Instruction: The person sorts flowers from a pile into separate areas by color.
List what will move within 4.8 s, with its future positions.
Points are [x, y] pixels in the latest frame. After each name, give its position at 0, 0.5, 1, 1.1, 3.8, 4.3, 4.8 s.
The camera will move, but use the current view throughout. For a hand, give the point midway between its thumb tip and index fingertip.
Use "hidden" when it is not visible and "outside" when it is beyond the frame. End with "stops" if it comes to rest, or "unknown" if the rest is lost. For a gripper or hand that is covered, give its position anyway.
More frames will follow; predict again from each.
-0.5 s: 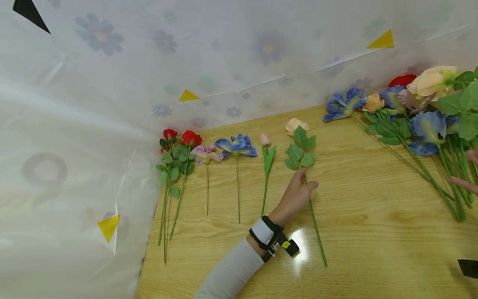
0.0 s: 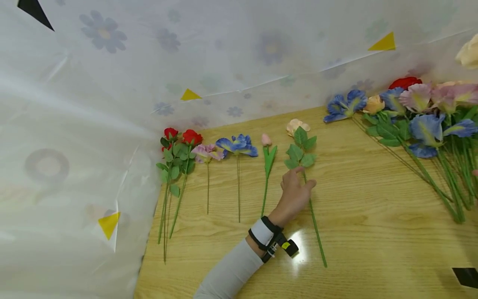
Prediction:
peach rose: hidden hidden [339, 102] [322, 107] [299, 153] stops
left hand: [312, 172] [321, 165] [346, 164] [345, 162] [313, 176] [312, 180] [310, 180]

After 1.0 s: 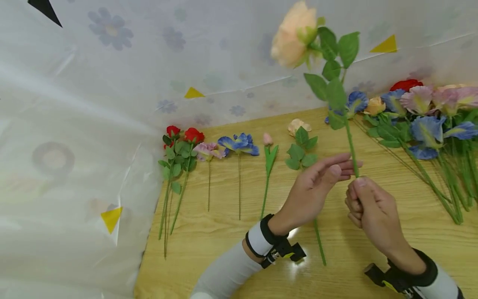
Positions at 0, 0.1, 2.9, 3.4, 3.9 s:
peach rose: [340, 101] [323, 106] [300, 152] stops
left hand: [346, 161] [345, 160] [314, 175] [312, 179] [311, 179]
right hand: [360, 195] [349, 198] unknown

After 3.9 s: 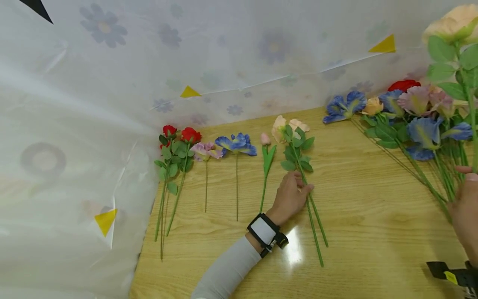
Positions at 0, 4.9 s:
peach rose: [466, 87] [299, 155]

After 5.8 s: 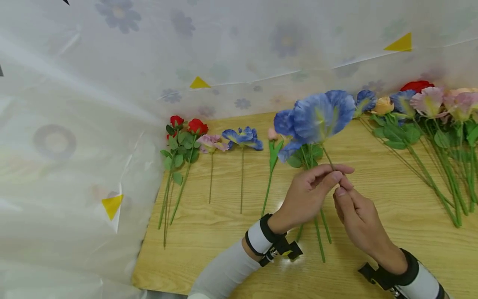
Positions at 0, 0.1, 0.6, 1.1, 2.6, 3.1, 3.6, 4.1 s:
blue iris: [321, 140] [308, 137] [261, 127] [239, 144] [248, 156] [257, 156] stops
blue iris: [362, 115] [362, 115] [362, 115] [362, 115] [388, 79] [362, 73] [317, 81] [271, 96]
left hand: [345, 175] [334, 170] [272, 155] [245, 159] [248, 172] [245, 171] [273, 164] [318, 170]
right hand: [341, 199] [341, 190] [404, 167] [421, 182] [422, 170] [395, 182] [356, 196] [317, 199]

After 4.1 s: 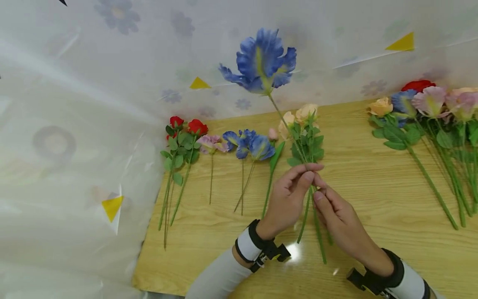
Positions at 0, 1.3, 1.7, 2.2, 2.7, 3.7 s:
blue iris: [270, 97] [238, 119] [238, 129] [237, 133] [238, 137] [228, 144]
orange-peach rose: [401, 136] [401, 136] [401, 136] [400, 137] [391, 143] [344, 113]
left hand: [318, 172] [245, 170] [244, 174] [246, 176] [247, 179] [315, 170]
right hand: [317, 201] [436, 180] [438, 191] [440, 200] [440, 194] [363, 203]

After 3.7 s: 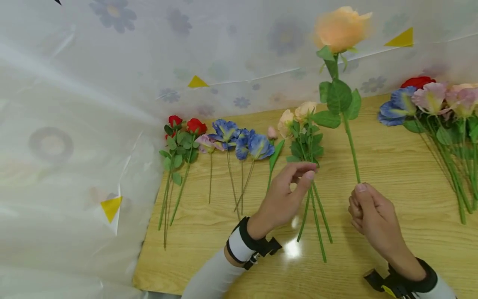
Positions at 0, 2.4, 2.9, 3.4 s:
orange-peach rose: [344, 112] [300, 148] [297, 152] [294, 153]
left hand: [315, 170] [315, 183] stops

